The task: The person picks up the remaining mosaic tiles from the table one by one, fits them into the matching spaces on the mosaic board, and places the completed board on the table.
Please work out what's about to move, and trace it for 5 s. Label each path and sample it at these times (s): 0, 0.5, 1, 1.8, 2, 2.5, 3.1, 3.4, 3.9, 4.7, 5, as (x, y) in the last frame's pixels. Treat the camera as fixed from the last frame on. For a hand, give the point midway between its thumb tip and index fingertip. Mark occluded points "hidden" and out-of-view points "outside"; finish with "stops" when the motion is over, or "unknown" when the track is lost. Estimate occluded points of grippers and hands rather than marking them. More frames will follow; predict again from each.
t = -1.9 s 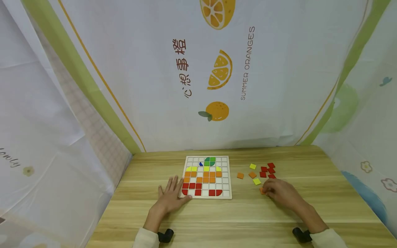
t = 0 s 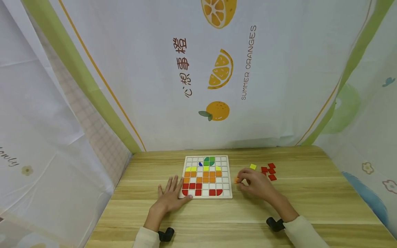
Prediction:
orange square tile: (237, 180) (227, 178) (218, 178) (211, 177) (209, 178) (203, 177) (198, 179) (197, 179) (193, 180) stops
right hand: (237, 186) (227, 183) (218, 182) (206, 182) (203, 183) (197, 183) (192, 183) (191, 182) (190, 183) (191, 183) (194, 181)

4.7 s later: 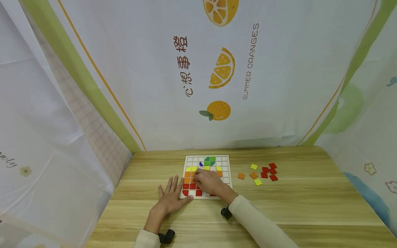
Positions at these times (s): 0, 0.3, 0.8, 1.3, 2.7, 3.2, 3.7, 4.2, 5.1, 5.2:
orange square tile: (241, 176) (241, 176) (241, 176) hidden (241, 176) (240, 176) (240, 176) (238, 176) (228, 173) (227, 173)
right hand: (192, 183) (195, 181) (205, 179) (220, 176) (239, 178) (240, 179) (239, 180) (235, 179) (226, 178) (224, 178)

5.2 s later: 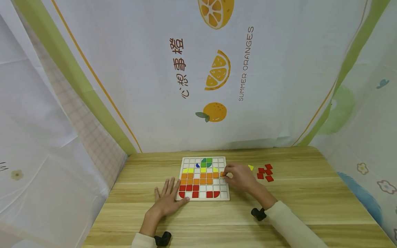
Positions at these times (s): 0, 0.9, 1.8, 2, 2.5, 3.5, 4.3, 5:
orange square tile: (223, 174) (215, 173) (206, 173) (202, 174) (197, 175) stops
right hand: (221, 179) (210, 177) (200, 177) (198, 178) (194, 178) (196, 180) (205, 178) (227, 175)

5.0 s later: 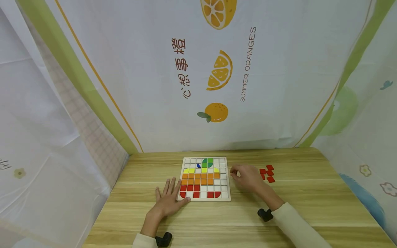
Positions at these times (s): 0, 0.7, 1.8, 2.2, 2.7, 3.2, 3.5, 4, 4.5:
orange square tile: (251, 177) (250, 177) (249, 176) (245, 177) (238, 177) (229, 177) (223, 178) (218, 181) (217, 181)
right hand: (228, 176) (248, 179) (248, 180) (243, 179) (236, 181) (226, 182) (222, 183) (215, 185) (214, 185)

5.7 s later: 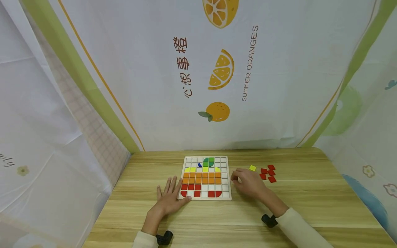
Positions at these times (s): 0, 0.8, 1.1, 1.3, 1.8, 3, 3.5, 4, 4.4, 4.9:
yellow square tile: (255, 185) (255, 185) (256, 185) (257, 184) (258, 184) (249, 180) (238, 175) (226, 173) (220, 172) (214, 171)
right hand: (231, 183) (250, 184) (252, 188) (253, 188) (254, 188) (247, 184) (236, 180) (224, 178) (217, 176) (208, 175)

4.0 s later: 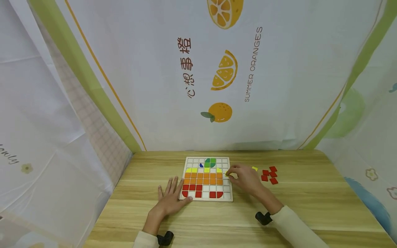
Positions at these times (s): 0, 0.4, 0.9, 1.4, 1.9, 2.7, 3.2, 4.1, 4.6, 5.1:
yellow square tile: (228, 174) (222, 173) (216, 171) (209, 170) (205, 169) (200, 169) stops
right hand: (226, 178) (218, 177) (210, 175) (203, 173) (199, 171) (198, 172) (199, 172) (207, 173) (220, 173) (235, 172)

